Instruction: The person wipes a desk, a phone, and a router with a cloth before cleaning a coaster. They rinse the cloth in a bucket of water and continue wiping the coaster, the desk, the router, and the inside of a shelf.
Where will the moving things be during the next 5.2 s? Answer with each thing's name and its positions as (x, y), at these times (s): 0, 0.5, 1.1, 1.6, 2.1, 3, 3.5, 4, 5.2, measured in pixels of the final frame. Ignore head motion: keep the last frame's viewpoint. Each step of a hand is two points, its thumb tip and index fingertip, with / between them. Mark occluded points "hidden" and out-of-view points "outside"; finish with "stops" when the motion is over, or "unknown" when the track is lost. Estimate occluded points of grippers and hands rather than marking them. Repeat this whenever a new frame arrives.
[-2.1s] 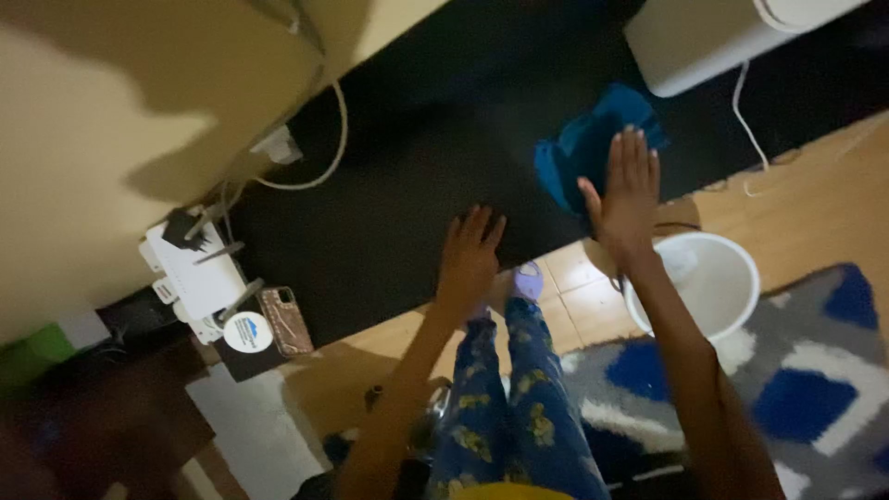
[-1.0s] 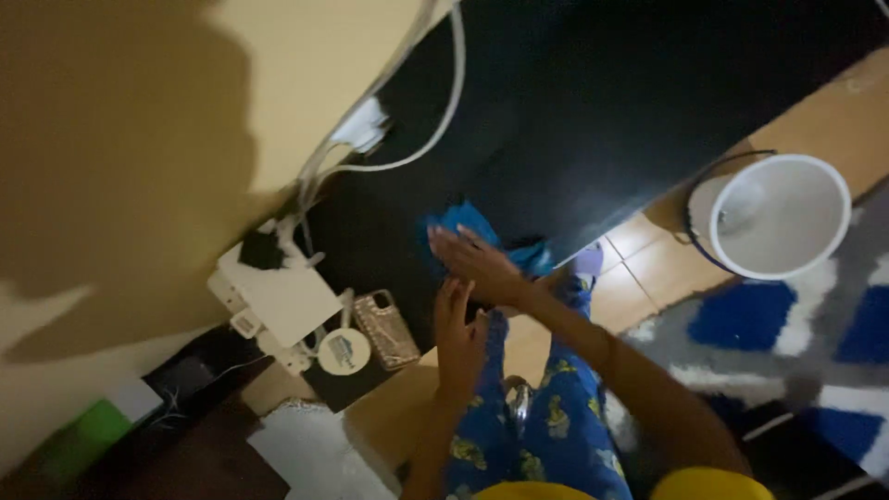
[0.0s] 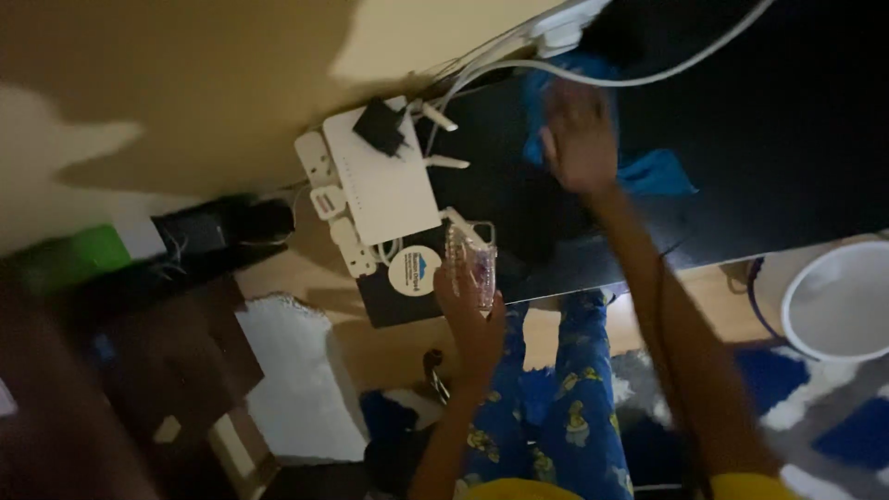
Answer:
blue cloth: (583, 118) (527, 129) (609, 145) (727, 172) (565, 251) (552, 241) (513, 186) (497, 229) (516, 230)
pink glittery phone case: (472, 264) (477, 258) (505, 265) (536, 231) (596, 117) (599, 146) (599, 146) (599, 146) hidden
left hand: (495, 294)/(467, 257) (510, 288)/(458, 251) (519, 298)/(475, 259) (551, 274)/(509, 221) (614, 159)/(597, 91) (488, 341)/(495, 310) (436, 258)/(434, 211) (438, 219)/(446, 210) (454, 217)/(462, 199)
right hand: (530, 144)/(537, 99) (476, 156)/(466, 121) (548, 167)/(565, 114) (679, 199)/(705, 149) (543, 251)/(559, 230) (533, 275)/(531, 238) (472, 195)/(482, 161) (464, 257)/(463, 221) (486, 258)/(486, 224)

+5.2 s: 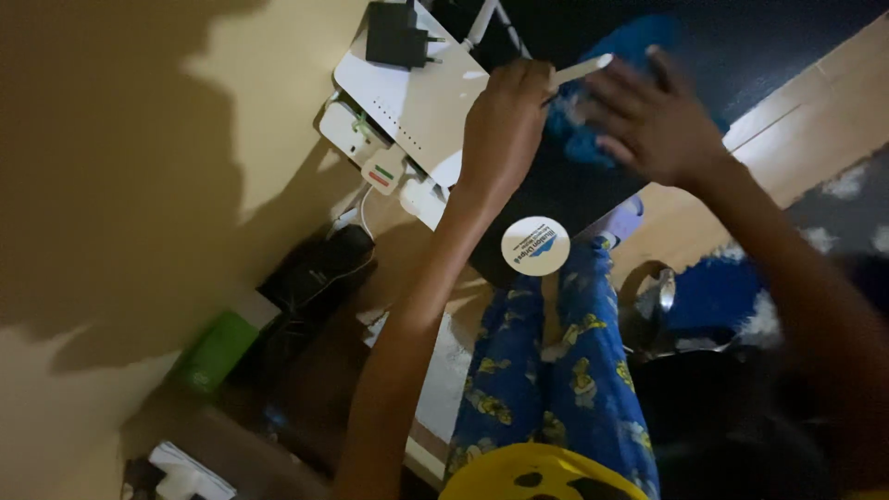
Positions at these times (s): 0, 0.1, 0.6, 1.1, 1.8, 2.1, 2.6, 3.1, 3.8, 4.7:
blue cloth: (625, 83) (641, 74) (637, 125) (546, 189) (488, 251) (476, 234) (470, 219) (473, 233) (408, 212) (345, 112)
round white coaster with blue logo: (535, 246) (535, 246) (545, 237) (450, 317) (387, 292) (383, 307) (381, 313) (383, 318) (379, 319) (370, 326)
white router with antennas: (414, 94) (415, 88) (429, 105) stops
left hand: (541, 103)/(543, 70) (557, 116)/(547, 63) (552, 258)/(515, 213) (456, 317)/(450, 298) (388, 296)/(404, 274) (385, 304)/(396, 283) (378, 309)/(392, 285) (380, 314)/(399, 298) (376, 317)/(389, 296) (363, 323)/(379, 301)
right hand: (600, 142)/(580, 99) (603, 122)/(598, 72) (597, 175)/(608, 116) (519, 234)/(525, 183) (494, 277)/(479, 260) (459, 227)/(462, 213) (452, 222)/(459, 227) (467, 238)/(467, 228) (411, 196)/(407, 182) (361, 132)/(355, 125)

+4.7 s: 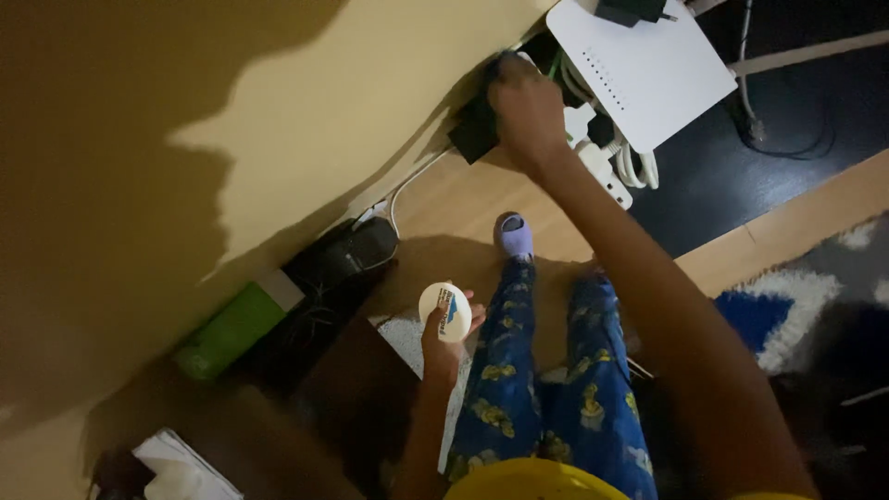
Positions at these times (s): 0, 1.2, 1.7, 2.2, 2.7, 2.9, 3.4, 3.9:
blue cloth: (500, 69) (581, 259) (530, 160) (534, 172) (575, 152) (570, 143) (573, 163) (566, 158)
round white coaster with blue logo: (444, 311) (590, 301) (729, 199) (708, 195) (702, 194) (691, 204) (693, 196) (703, 195)
left hand: (442, 306)/(453, 286) (590, 291)/(569, 251) (528, 165)/(511, 160) (531, 177)/(521, 168) (577, 173)/(574, 147) (573, 163)/(576, 146) (570, 185)/(571, 163) (566, 181)/(568, 157)
right hand: (510, 94)/(505, 86) (616, 287)/(596, 279) (764, 203)/(756, 194) (738, 194)/(730, 195) (733, 189)/(728, 188) (720, 200)/(718, 199) (724, 194)/(723, 189) (734, 189)/(732, 186)

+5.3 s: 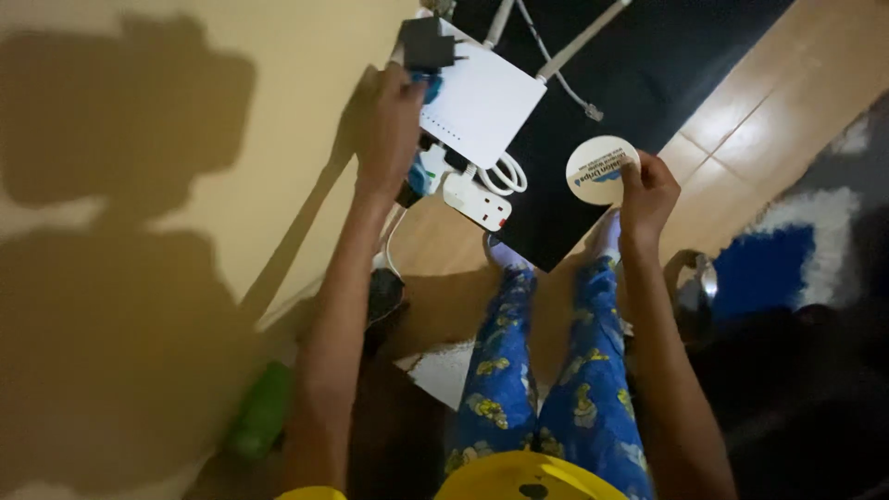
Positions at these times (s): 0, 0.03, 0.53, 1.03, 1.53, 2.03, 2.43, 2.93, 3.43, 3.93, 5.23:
blue cloth: (428, 92) (428, 91) (494, 126) (496, 59) (557, 221) (515, 123) (497, 100) (524, 134) (530, 126) outside (626, 186)
round white coaster with blue logo: (603, 169) (602, 170) (709, 46) (680, 14) outside stops
white router with antennas: (472, 94) (472, 94) (472, 94) (472, 94) (465, 94) (478, 69) (500, 52) (496, 73) (476, 88) (473, 88) (488, 89)
black power adapter: (426, 46) (426, 46) (426, 46) (426, 46) (426, 46) (426, 46) (426, 46) (426, 46) (426, 46) (426, 46) (444, 103)
left hand: (436, 94)/(430, 103) (432, 96)/(424, 107) (489, 122)/(487, 120) (495, 83)/(494, 74) (503, 162)/(506, 119) (495, 121)/(494, 91) (497, 109)/(497, 76) (523, 137)/(528, 106) (501, 153)/(510, 133) (502, 154)/(507, 135) (463, 122)/(425, 79)
right hand: (628, 163)/(625, 159) (628, 162)/(625, 158) (736, 44)/(726, 46) (747, 12)/(715, 2) (589, 211)/(576, 194) (551, 134)/(535, 103) (502, 106)/(495, 79) (525, 131)/(516, 106) (539, 134)/(530, 123) (635, 33)/outside (672, 155)/(648, 170)

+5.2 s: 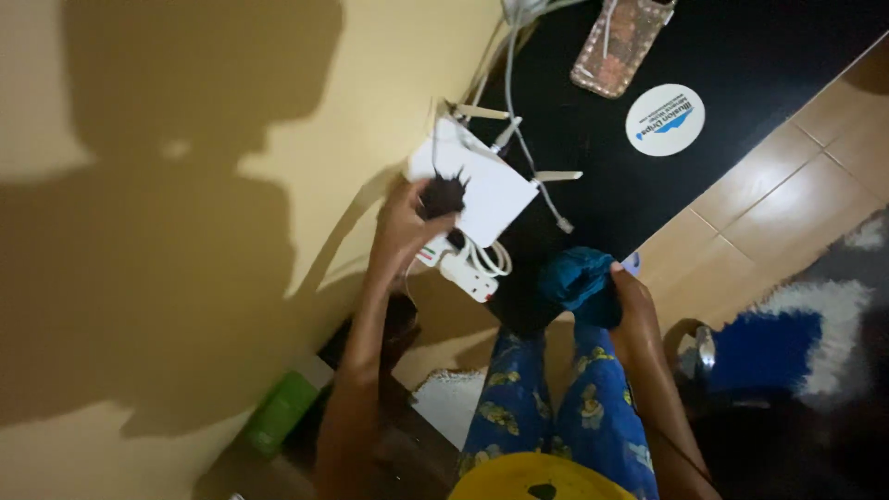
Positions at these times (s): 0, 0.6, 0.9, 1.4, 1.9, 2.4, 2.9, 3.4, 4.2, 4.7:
blue cloth: (581, 282) (466, 379) (453, 401) (517, 215) (605, 165) (711, 195) (650, 124) (794, 203) (647, 465) (673, 426)
black power adapter: (442, 197) outside outside hidden hidden hidden hidden hidden outside outside
left hand: (451, 218)/(428, 179) outside outside outside unknown
right hand: (619, 264)/(600, 272) (496, 324)/(451, 322) (459, 337)/(411, 327) (556, 133)/(496, 137) (612, 77)/(591, 51) (730, 117)/(707, 116) (599, 135)/(665, 3) outside/(874, 69) outside/(660, 437) (676, 444)/(657, 389)

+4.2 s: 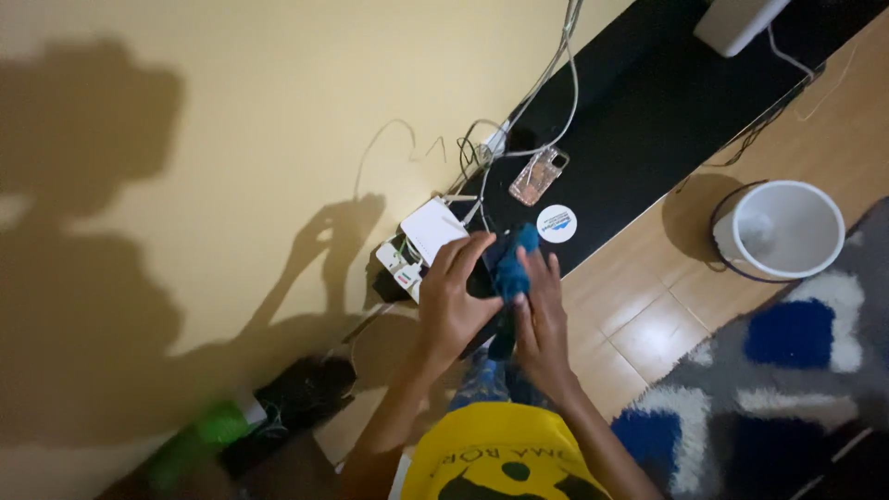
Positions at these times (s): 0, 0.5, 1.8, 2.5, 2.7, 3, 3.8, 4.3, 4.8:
blue cloth: (514, 267) (532, 304) (535, 330) (499, 279) (507, 287) (495, 301) (520, 326) (519, 316) (519, 343)
black power adapter: (490, 271) (507, 301) (514, 296) (514, 293) (521, 300) (530, 298) (543, 325) (550, 334) (546, 342)
left hand: (501, 290)/(490, 236) (509, 333)/(509, 272) (517, 319)/(500, 278) (529, 319)/(498, 270) (534, 323)/(514, 274) (541, 322)/(511, 273) (533, 325)/(525, 292) (530, 309)/(528, 299) (523, 313)/(530, 308)
right hand: (517, 292)/(518, 254) (533, 312)/(527, 286) (552, 316)/(539, 300) (525, 305)/(511, 290) (516, 310)/(527, 287) (551, 315)/(541, 307) (547, 336)/(530, 336) (533, 354)/(541, 347) (534, 359)/(546, 337)

